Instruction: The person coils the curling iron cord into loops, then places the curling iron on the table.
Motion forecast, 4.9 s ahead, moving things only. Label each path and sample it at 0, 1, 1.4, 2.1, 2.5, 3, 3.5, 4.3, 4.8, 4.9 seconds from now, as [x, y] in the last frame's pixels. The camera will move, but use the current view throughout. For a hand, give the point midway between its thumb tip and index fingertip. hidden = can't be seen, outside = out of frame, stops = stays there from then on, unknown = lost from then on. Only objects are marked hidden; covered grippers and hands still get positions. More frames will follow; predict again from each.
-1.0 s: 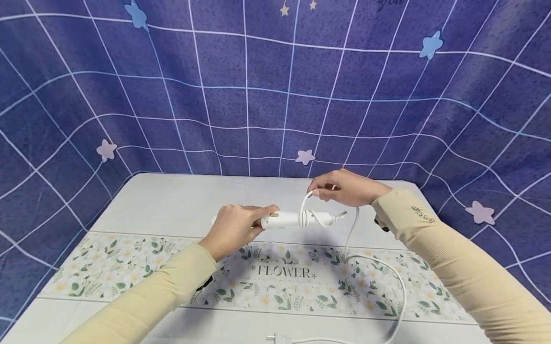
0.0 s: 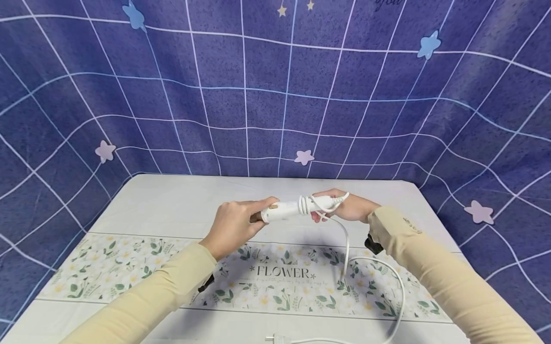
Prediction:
white curling iron with cord: [275, 212] [267, 198] [266, 198] [266, 206] [264, 216] [270, 222] [277, 227] [280, 227] [276, 218] [274, 215]
left hand: [266, 210] [260, 198] [258, 199] [255, 205] [253, 216] [257, 221] [264, 224] [269, 225] [267, 217] [265, 214]
right hand: [305, 212] [301, 221] [299, 229] [306, 241] [302, 235] [304, 216] [305, 199] [308, 205] [308, 215] [306, 215]

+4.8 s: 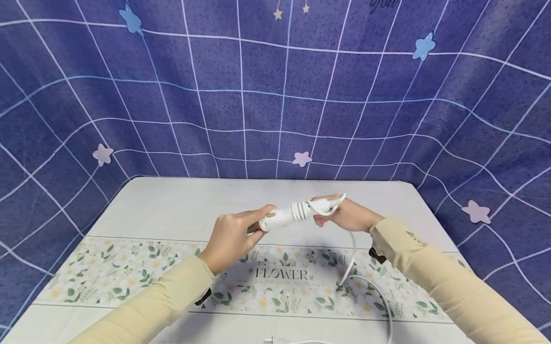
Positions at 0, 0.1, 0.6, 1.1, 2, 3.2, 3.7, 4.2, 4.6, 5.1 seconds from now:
white curling iron with cord: [274, 220] [271, 217] [269, 213] [258, 201] [263, 211] [275, 226] [276, 223] [274, 222] [274, 219] [272, 212]
left hand: [265, 218] [262, 216] [261, 212] [250, 204] [252, 211] [262, 223] [264, 219] [264, 219] [265, 217] [264, 212]
right hand: [306, 217] [303, 217] [293, 221] [297, 234] [298, 249] [302, 198] [304, 194] [301, 201] [300, 210] [300, 219]

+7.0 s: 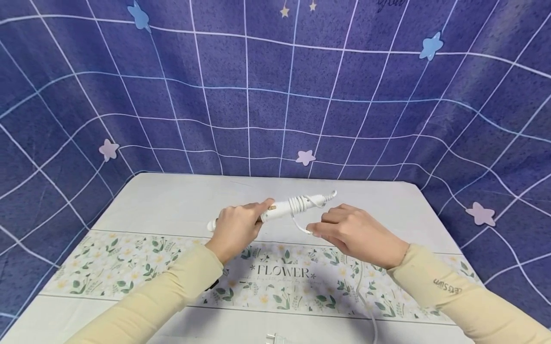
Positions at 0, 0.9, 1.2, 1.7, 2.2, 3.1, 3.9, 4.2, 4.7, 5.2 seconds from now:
white curling iron with cord: [274, 211] [282, 222] [286, 224] [285, 229] [280, 228] [280, 220] [277, 207] [275, 204] [272, 203] [270, 203]
left hand: [262, 211] [269, 219] [271, 220] [273, 224] [267, 223] [272, 218] [268, 205] [266, 204] [261, 203] [259, 204]
right hand: [307, 231] [310, 208] [309, 198] [310, 199] [314, 189] [309, 204] [304, 220] [303, 222] [301, 227] [306, 232]

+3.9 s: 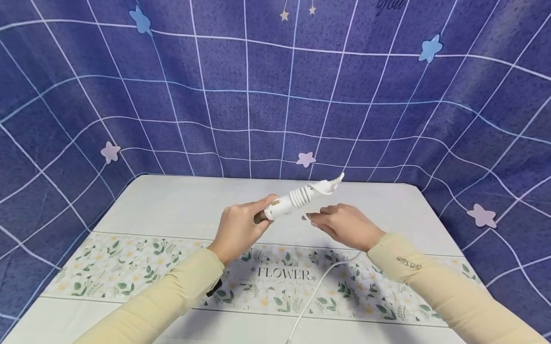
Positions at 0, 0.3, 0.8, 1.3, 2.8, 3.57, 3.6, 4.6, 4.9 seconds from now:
white curling iron with cord: [277, 208] [275, 206] [272, 205] [270, 205] [264, 202] [271, 209] [271, 209] [278, 220] [279, 220]
left hand: [268, 207] [266, 206] [261, 205] [259, 206] [251, 202] [259, 209] [260, 209] [266, 217] [269, 217]
right hand: [304, 222] [303, 224] [301, 229] [306, 234] [304, 230] [294, 209] [294, 208] [289, 183] [281, 187]

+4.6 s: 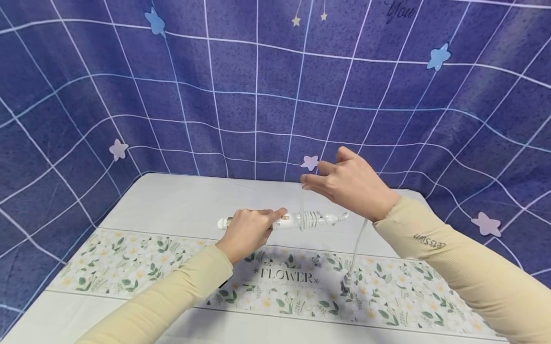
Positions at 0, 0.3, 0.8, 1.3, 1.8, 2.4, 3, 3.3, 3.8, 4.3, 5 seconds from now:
white curling iron with cord: [285, 221] [285, 221] [286, 222] [285, 229] [285, 230] [282, 220] [287, 219] [282, 211] [278, 207] [275, 204] [264, 197]
left hand: [272, 218] [275, 218] [274, 220] [274, 225] [277, 227] [274, 218] [280, 217] [274, 211] [269, 208] [265, 205] [254, 199]
right hand: [297, 185] [290, 188] [292, 177] [311, 173] [316, 183] [315, 205] [308, 223] [304, 231] [311, 242] [312, 249] [311, 272]

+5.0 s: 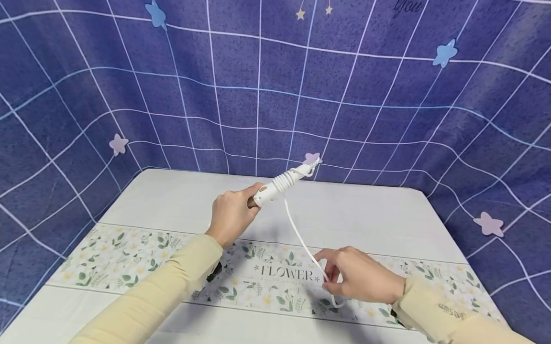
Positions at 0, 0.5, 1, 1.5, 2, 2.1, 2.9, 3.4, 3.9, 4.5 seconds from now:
white curling iron with cord: [265, 194] [262, 196] [270, 201] [275, 211] [286, 222] [287, 223] [285, 228] [290, 235] [292, 241] [290, 222]
left hand: [256, 196] [252, 197] [259, 203] [264, 209] [275, 219] [276, 221] [275, 227] [279, 230] [282, 233] [280, 219]
right hand: [313, 271] [314, 258] [311, 233] [296, 208] [284, 191] [281, 191] [284, 178] [308, 167] [317, 177] [317, 201]

